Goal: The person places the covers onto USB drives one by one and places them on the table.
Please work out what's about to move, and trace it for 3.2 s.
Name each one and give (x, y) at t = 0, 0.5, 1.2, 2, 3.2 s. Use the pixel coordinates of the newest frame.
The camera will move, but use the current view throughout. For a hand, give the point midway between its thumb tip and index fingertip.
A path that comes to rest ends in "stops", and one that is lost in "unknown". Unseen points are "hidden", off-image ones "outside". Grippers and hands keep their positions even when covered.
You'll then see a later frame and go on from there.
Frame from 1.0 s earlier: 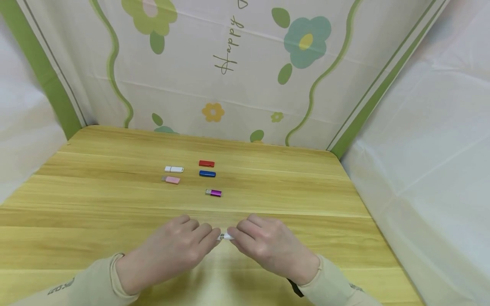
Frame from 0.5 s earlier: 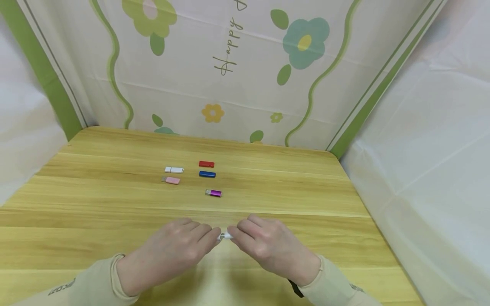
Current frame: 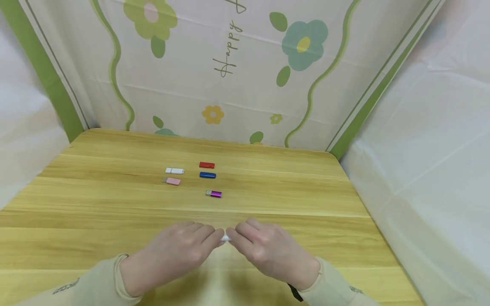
white USB drive: (227, 238) (230, 238) (239, 214) (246, 182) (243, 178)
small USB cap: (223, 239) (227, 239) (235, 216) (242, 182) (240, 178)
left hand: (215, 241) (219, 243) (233, 221) (240, 186) (235, 175)
right hand: (231, 236) (231, 237) (238, 219) (245, 187) (242, 182)

